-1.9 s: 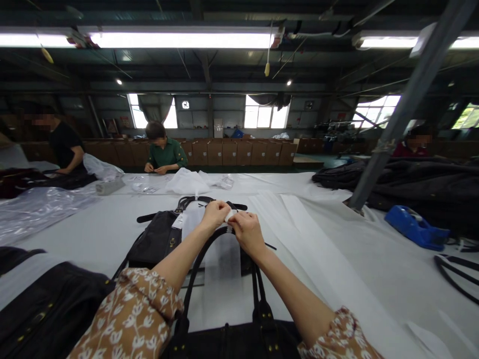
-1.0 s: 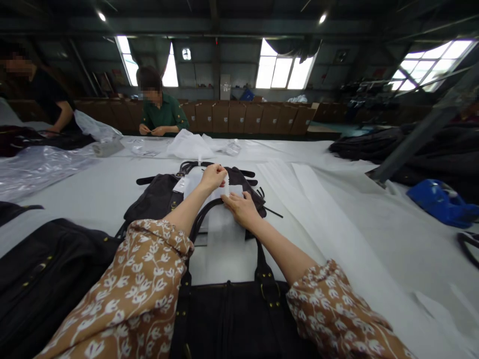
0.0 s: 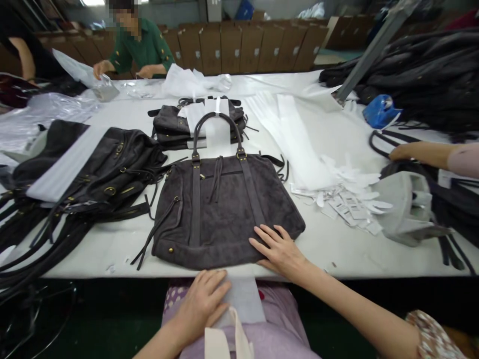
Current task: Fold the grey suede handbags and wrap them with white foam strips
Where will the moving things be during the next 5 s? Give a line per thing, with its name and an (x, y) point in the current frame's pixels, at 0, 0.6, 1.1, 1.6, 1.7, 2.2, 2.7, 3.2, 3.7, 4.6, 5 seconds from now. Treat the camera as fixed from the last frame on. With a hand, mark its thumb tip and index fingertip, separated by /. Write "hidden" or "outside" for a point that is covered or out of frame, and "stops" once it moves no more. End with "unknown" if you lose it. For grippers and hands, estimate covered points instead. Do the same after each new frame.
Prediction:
grey suede handbag: (225, 209) (218, 213) (218, 213) (218, 213) (218, 213) (214, 211) (213, 196) (214, 210) (210, 222) (212, 229) (214, 230)
left hand: (223, 302)/(230, 286) (212, 292)/(231, 283) (215, 299)/(225, 293) (209, 308)/(224, 303) (200, 293)/(218, 283) (195, 258)/(199, 240) (175, 223)/(170, 211) (187, 244)/(190, 234) (180, 247)/(189, 233) (233, 280)/(234, 246) (232, 273)/(236, 245)
right hand: (259, 262)/(251, 241) (250, 249)/(240, 242) (243, 238)/(233, 231) (245, 242)/(234, 236) (247, 247)/(237, 234) (278, 239)/(274, 229) (293, 211)/(294, 201) (279, 229)/(281, 218) (279, 210)/(279, 200) (285, 258)/(289, 224) (283, 249)/(289, 227)

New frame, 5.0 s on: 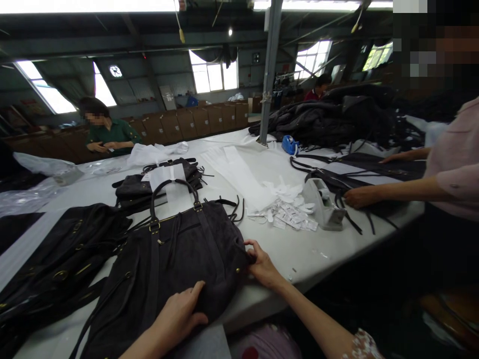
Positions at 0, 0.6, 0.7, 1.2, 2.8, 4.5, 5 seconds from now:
grey suede handbag: (176, 274) (177, 264) (177, 265) (175, 258) (172, 264) (170, 267) (176, 255)
left hand: (202, 318)/(204, 284) (187, 276)/(185, 277) (188, 276)/(187, 276) (141, 327)/(138, 297) (122, 322)/(102, 317) unknown
right hand: (243, 269)/(243, 246) (248, 262)/(247, 245) (244, 266)/(246, 232) (227, 251)/(226, 251) (205, 273)/(205, 271) (223, 274)/(207, 269) (218, 265)/(205, 265)

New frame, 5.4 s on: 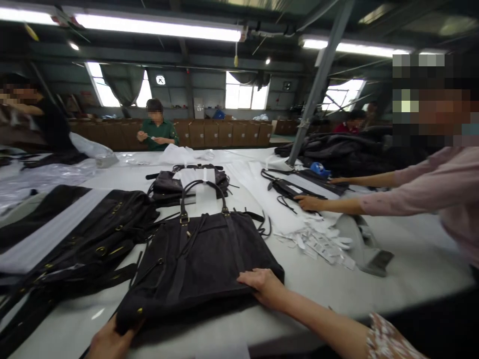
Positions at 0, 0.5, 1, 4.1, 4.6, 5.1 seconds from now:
left hand: (140, 314)/(136, 313) (135, 318)/(143, 298) (139, 320)/(138, 296) unknown
right hand: (256, 292)/(239, 282) (254, 291)/(239, 283) (254, 292)/(238, 285) (247, 293)/(242, 289) (254, 311)/(245, 286) (251, 306)/(246, 282)

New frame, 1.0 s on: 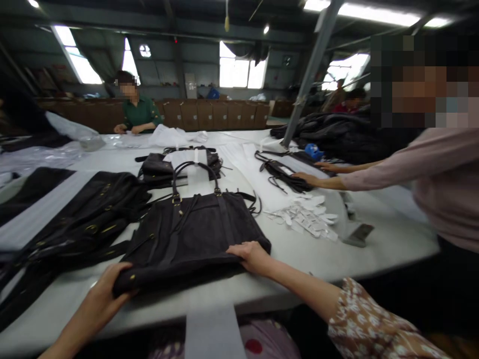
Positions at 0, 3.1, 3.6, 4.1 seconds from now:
right hand: (241, 262)/(227, 256) (236, 263)/(231, 260) (240, 276)/(233, 256) (238, 273)/(235, 254)

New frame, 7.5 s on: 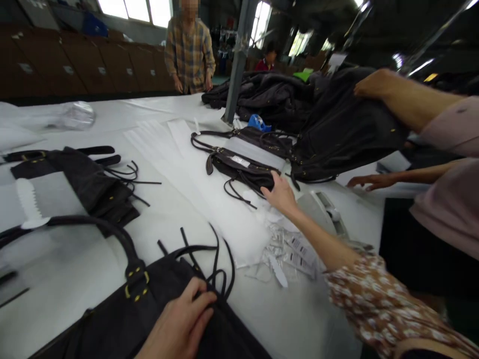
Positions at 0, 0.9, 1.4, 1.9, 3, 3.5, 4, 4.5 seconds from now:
grey suede handbag: (142, 334) (147, 326) (162, 291) (147, 314) outside outside outside outside
left hand: (205, 313)/(217, 305) (198, 324)/(203, 320) unknown
right hand: (262, 191)/(270, 176) (214, 283)/(200, 271) (192, 269)/(190, 270) (195, 272)/(190, 280) (273, 283)/(247, 292) outside (282, 326)/(241, 330) (210, 341)/(188, 332)

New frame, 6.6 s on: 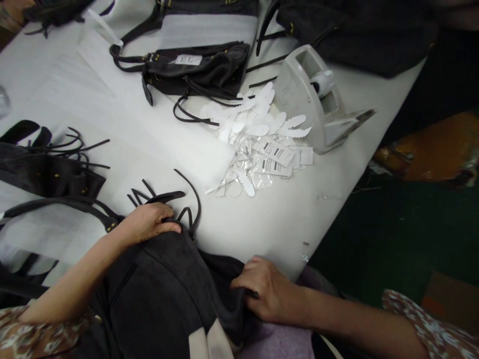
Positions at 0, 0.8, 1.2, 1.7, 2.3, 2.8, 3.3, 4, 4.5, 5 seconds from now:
grey suede handbag: (150, 304) outside outside outside outside outside outside outside outside outside
left hand: (180, 228)/(167, 224) (204, 314)/(185, 280) (207, 299)/(197, 265) (211, 297)/(200, 262) (213, 317)/(198, 271) outside outside outside outside/(61, 335) outside
right hand: (241, 298)/(235, 296) (240, 329)/(207, 308) (238, 318)/(234, 316) (231, 303)/(212, 283) (244, 328)/(209, 281) outside outside outside outside outside

